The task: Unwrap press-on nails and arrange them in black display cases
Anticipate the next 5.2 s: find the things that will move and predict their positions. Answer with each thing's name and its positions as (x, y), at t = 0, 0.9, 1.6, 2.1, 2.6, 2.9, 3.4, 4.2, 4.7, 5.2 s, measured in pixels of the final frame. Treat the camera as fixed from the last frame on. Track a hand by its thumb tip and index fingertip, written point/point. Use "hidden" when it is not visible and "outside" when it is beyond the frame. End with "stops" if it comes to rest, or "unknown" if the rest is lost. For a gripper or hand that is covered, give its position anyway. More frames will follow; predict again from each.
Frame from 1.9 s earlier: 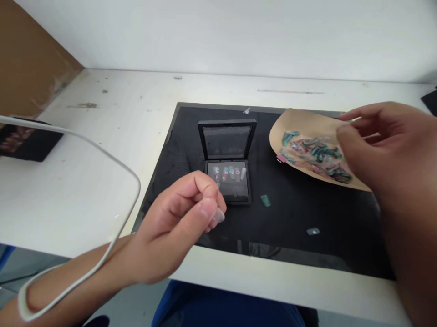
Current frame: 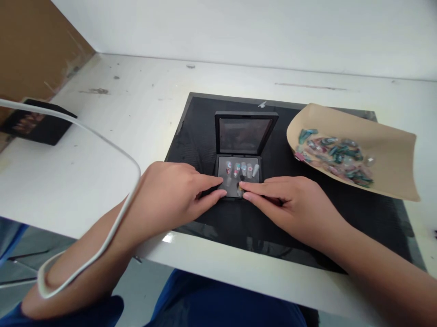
clear nail with yellow dot: hidden hidden hidden hidden hidden hidden hidden (378, 138) (404, 133) (386, 136)
left hand: (222, 189)/(218, 182) (227, 201)/(222, 186) (228, 200)/(222, 189) (215, 204)/(218, 187) (214, 206)/(217, 186) (212, 207)/(216, 187) (212, 206)/(215, 187) (215, 206)/(216, 188) (216, 205)/(216, 188) (219, 205)/(219, 188)
right hand: (249, 195)/(238, 187) (241, 189)/(234, 188) (360, 155)/(350, 152) (348, 166)/(340, 160) unknown

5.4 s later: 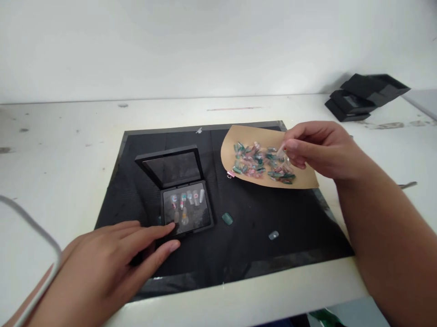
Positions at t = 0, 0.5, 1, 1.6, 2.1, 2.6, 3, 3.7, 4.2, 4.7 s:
clear nail with yellow dot: (281, 150) (283, 163) (198, 239) (197, 217) (192, 217) stops
clear nail with pink decoration: hidden hidden hidden hidden hidden hidden hidden (271, 164) (281, 160) (283, 161)
left hand: (170, 250)/(174, 227) (174, 246)/(174, 228) (177, 246)/(178, 229) (178, 245)/(178, 229) (176, 245)/(175, 233) (186, 269)/(201, 257) (188, 259)/(202, 250) (181, 258)/(199, 249) (186, 266)/(198, 250) (186, 269)/(197, 249)
right hand: (284, 145)/(285, 150) (291, 158)/(289, 159) (201, 239)/(207, 244) (201, 220)/(204, 222) (202, 223)/(198, 223) (278, 145)/(279, 137) (265, 179)/(261, 171) (270, 166)/(274, 167) (280, 153)/(284, 157) (280, 146)/(284, 157)

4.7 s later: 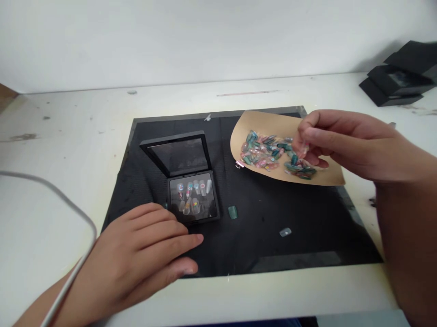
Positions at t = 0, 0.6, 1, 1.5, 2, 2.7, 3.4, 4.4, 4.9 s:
clear nail with pink decoration: (303, 150) (213, 209) (209, 204) stops
left hand: (190, 258)/(202, 239) (193, 250)/(201, 237) (194, 254)/(197, 242) (194, 253)/(198, 239) (193, 250)/(194, 220) (189, 232)/(193, 211) (186, 228)/(191, 211) (182, 225)/(181, 189) (180, 224)/(189, 197)
right hand: (301, 132)/(304, 146) (214, 205)/(219, 214) (207, 204)/(209, 210) (211, 214)/(206, 219) (220, 211)/(209, 218) (212, 212)/(205, 214) (227, 198)/(217, 202) (281, 152)/(281, 150) (271, 168)/(265, 161)

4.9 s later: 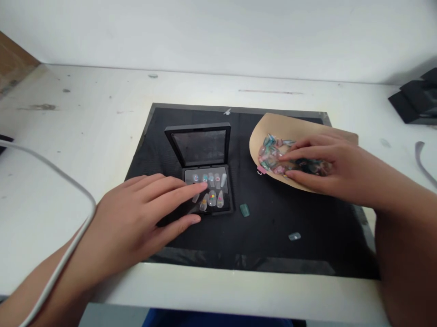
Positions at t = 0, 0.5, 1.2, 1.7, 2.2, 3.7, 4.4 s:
black hinged display case: (205, 172) (205, 172) (205, 172) (205, 172) (205, 172) (207, 173) (215, 193)
small pale press-on nail: hidden hidden (288, 161) (298, 144) (251, 219) (221, 204) hidden
left hand: (193, 213)/(204, 187) (196, 214)/(204, 187) (195, 214)/(203, 189) (191, 207)/(197, 181) (186, 197)/(188, 171) (187, 175)/(170, 138) (182, 202)/(204, 201)
right hand: (288, 170)/(281, 163) (289, 168)/(290, 171) (294, 164)/(292, 165) (307, 150)/(299, 143) (264, 208)/(258, 216) (237, 202)/(229, 201) (240, 211)/(231, 202)

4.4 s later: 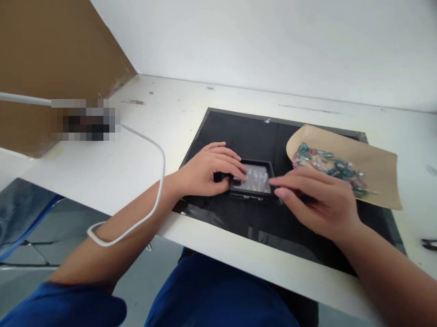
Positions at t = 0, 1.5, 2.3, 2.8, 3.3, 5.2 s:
black hinged display case: (251, 179) (247, 181) (246, 178) (254, 161) (266, 191) (245, 168)
clear nail with yellow dot: hidden hidden (251, 190) (257, 169) (269, 199) (252, 183)
left hand: (227, 178)/(245, 179) (241, 202)/(258, 186) (238, 201)/(245, 152) (245, 191)/(242, 143) (252, 220)/(264, 167) (238, 181)/(242, 188)
right hand: (276, 190)/(272, 179) (263, 200)/(264, 211) (261, 200)/(258, 192) (268, 193)/(285, 143) unknown

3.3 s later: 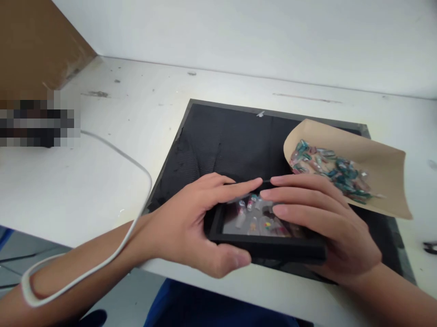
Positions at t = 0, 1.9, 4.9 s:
black hinged display case: (265, 223) (236, 196) (9, 115)
clear nail with yellow dot: (268, 225) (245, 210) hidden
left hand: (248, 261)/(260, 181) (228, 211)/(233, 218) (202, 199)/(211, 162)

